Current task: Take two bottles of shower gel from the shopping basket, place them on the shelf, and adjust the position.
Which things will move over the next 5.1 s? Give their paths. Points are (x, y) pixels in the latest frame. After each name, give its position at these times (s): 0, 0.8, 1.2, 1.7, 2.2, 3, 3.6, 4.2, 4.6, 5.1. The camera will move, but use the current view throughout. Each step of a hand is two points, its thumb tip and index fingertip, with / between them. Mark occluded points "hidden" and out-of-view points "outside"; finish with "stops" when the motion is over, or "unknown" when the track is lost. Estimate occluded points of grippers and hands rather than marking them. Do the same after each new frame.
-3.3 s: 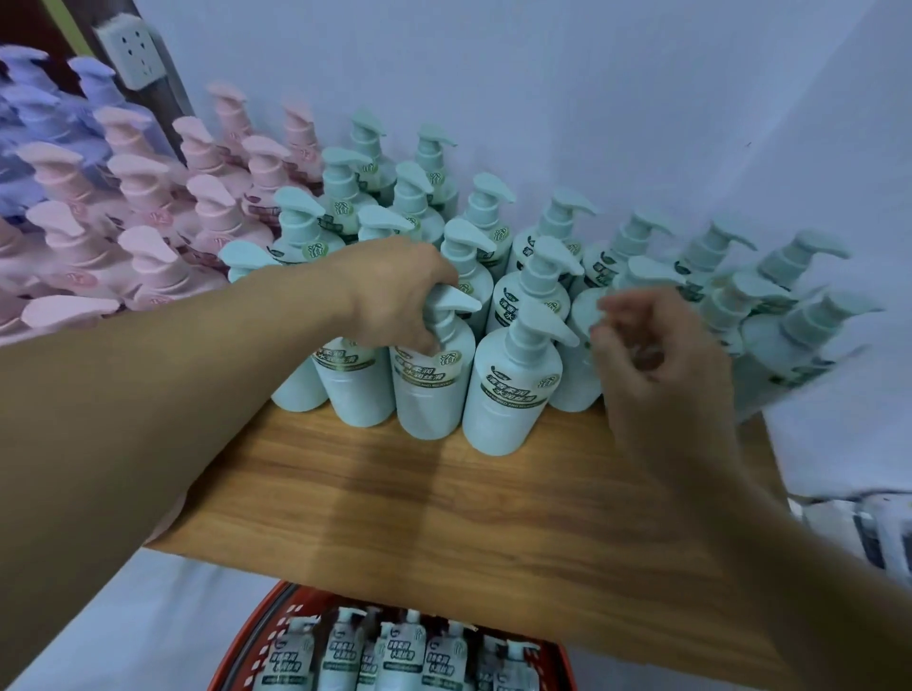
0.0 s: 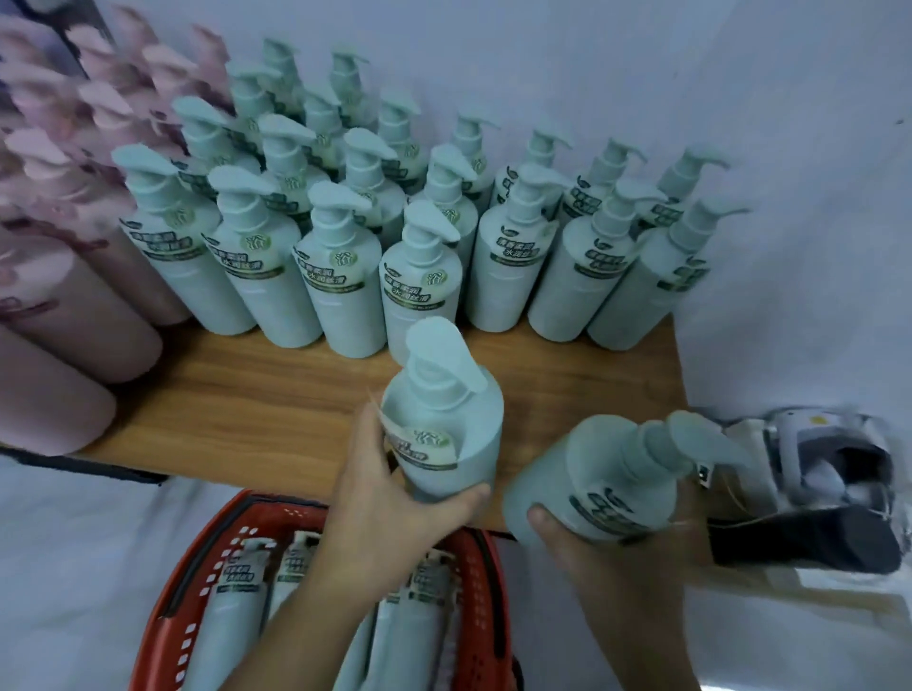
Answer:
mint green pump bottle: (443, 425) (476, 392) (476, 330) (480, 319) (527, 308) (508, 316) stops
mint green pump bottle: (591, 487) (595, 389) (576, 350) (567, 329) (601, 311) (583, 328) (581, 328) (585, 310) stops
left hand: (494, 501)/(427, 396) (522, 436)/(465, 385) (518, 382)/(471, 344) (521, 365)/(466, 344) (577, 254)/(587, 188) (541, 284)/(533, 248) (532, 290)/(527, 254) (397, 386)/(396, 348) (227, 627)/(211, 595) (278, 624)/(208, 616)
right hand: (525, 527)/(603, 462) (563, 454)/(617, 373) (551, 392)/(593, 339) (542, 374)/(585, 319) (623, 254)/(627, 195) (586, 298)/(581, 252) (588, 287)/(581, 253) (550, 438)/(555, 405) (316, 655)/(340, 612) (334, 600)/(387, 588)

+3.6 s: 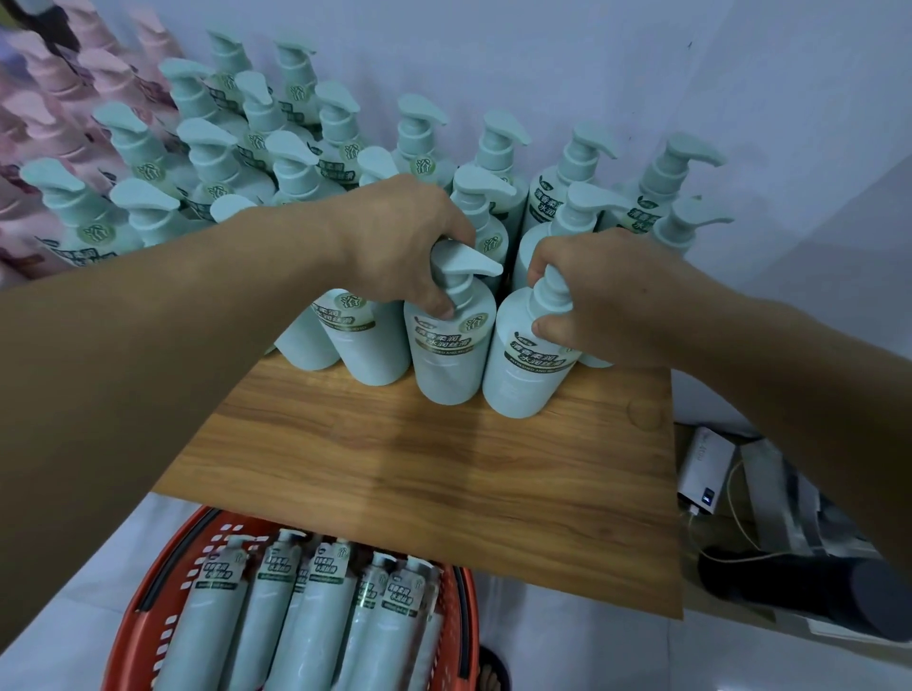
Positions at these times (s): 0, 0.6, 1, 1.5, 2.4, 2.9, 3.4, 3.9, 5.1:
mint green pump bottle: (532, 353) (537, 333) stops
mint green pump bottle: (205, 623) (205, 623) (205, 623) (211, 617) (188, 665) (499, 506) (550, 430) stops
mint green pump bottle: (316, 623) (316, 623) (316, 623) (327, 617) (484, 601) (704, 579) (679, 460) (657, 378) (632, 352)
left hand: (460, 316)/(462, 274) (251, 444)/(250, 401) (184, 632)/(174, 597) (249, 624)/(188, 610) (210, 688)/(209, 603) (543, 600)/(488, 455) (602, 488)/(533, 388) (596, 486)/(539, 395) (600, 485)/(541, 394)
right hand: (529, 312)/(526, 271) (411, 517)/(424, 475) (261, 670)/(294, 625) (307, 603)/(364, 593) unknown

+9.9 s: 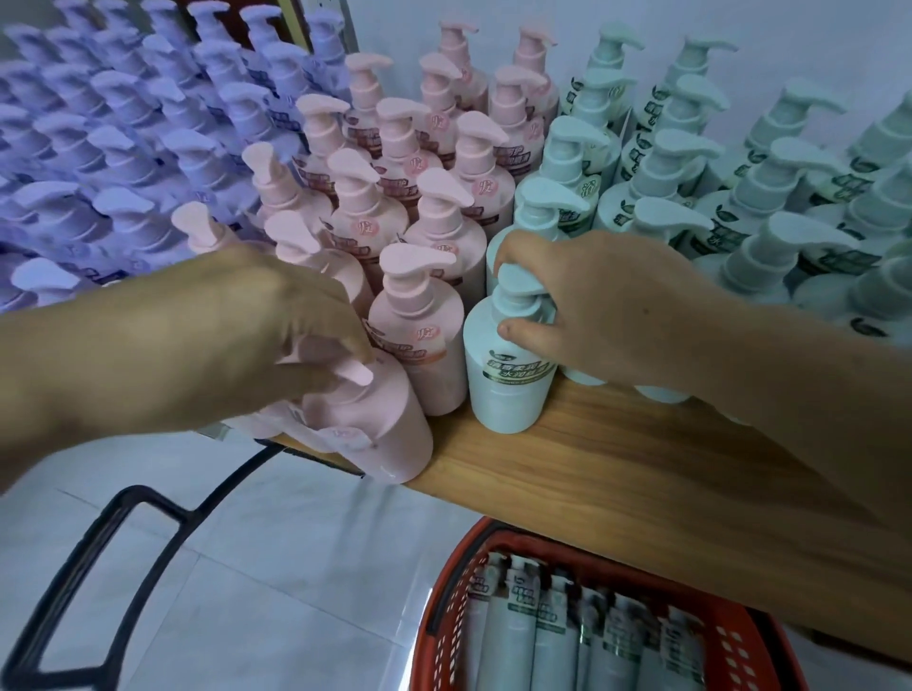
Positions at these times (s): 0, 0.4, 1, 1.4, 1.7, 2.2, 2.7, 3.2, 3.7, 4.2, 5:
mint green pump bottle: (616, 653) (616, 653) (616, 653) (616, 653) (615, 673) (618, 685) outside (653, 539) (653, 494) (852, 642) (781, 578)
mint green pump bottle: (678, 660) (678, 660) (678, 660) outside outside outside outside outside (892, 580) outside outside

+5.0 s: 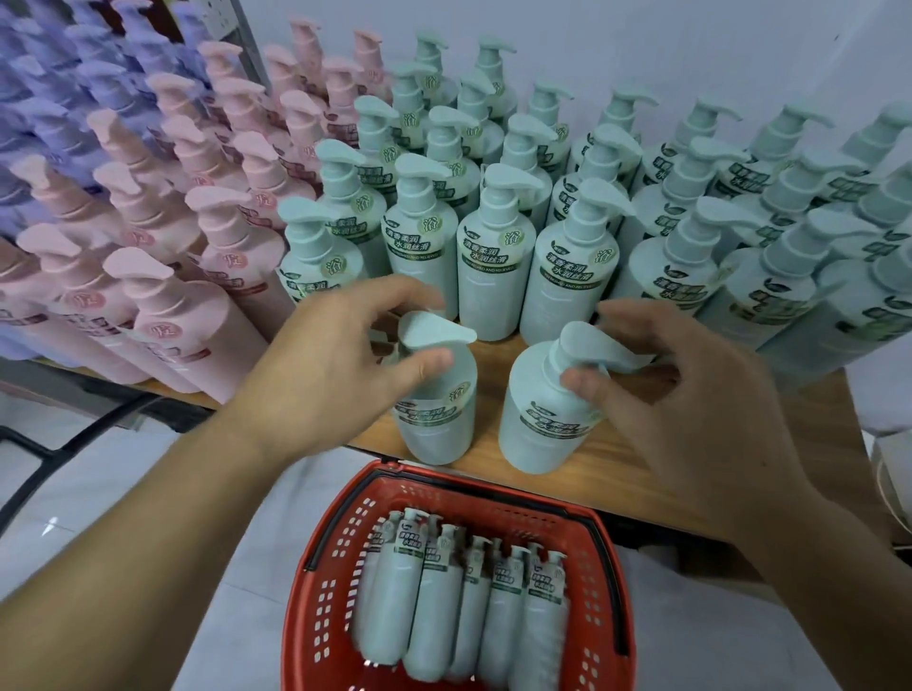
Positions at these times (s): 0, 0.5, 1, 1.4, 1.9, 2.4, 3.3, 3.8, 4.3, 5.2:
mint green pump bottle: (435, 396) (431, 382) (421, 312) (405, 301) (404, 312) (404, 316) (401, 322) (409, 326) stops
mint green pump bottle: (551, 405) (552, 395) (529, 349) (528, 345) (503, 333) (487, 333) (482, 334) (489, 336) stops
mint green pump bottle: (392, 591) (392, 591) (392, 591) (392, 591) (392, 591) (392, 591) (392, 591) (392, 591) (396, 580) (383, 608)
mint green pump bottle: (435, 607) (435, 607) (435, 607) (435, 607) (435, 607) (435, 607) (435, 607) (435, 607) (435, 607) (437, 583)
left hand: (457, 359)/(449, 307) (467, 419)/(418, 333) (457, 338)/(401, 260) (427, 284)/(384, 171) (410, 230)/(413, 216) (417, 273)/(423, 216) (386, 265)/(399, 235) unknown
right hand: (561, 381)/(586, 311) (513, 437)/(554, 355) (492, 368)/(531, 296) (483, 373)/(551, 283) (465, 354)/(527, 286) (446, 369)/(520, 288) (453, 350)/(512, 289) (487, 473)/(510, 433) (437, 616)/(468, 596) (405, 600)/(437, 574)

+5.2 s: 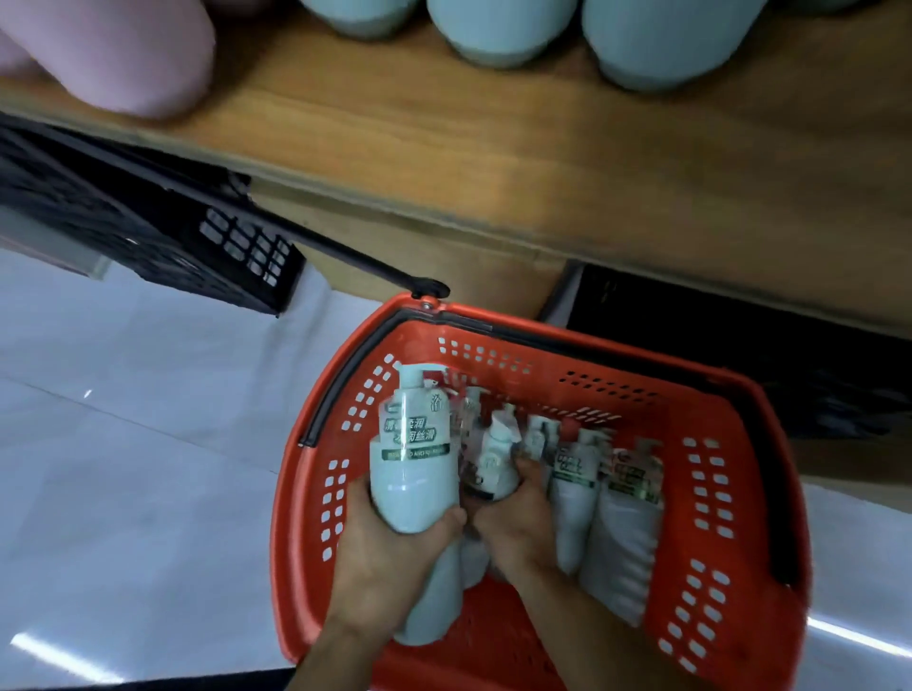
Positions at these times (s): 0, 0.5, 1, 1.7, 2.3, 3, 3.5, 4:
mint green pump bottle: (416, 499) hidden hidden outside hidden hidden hidden outside
mint green pump bottle: (493, 470) hidden hidden hidden hidden hidden hidden outside

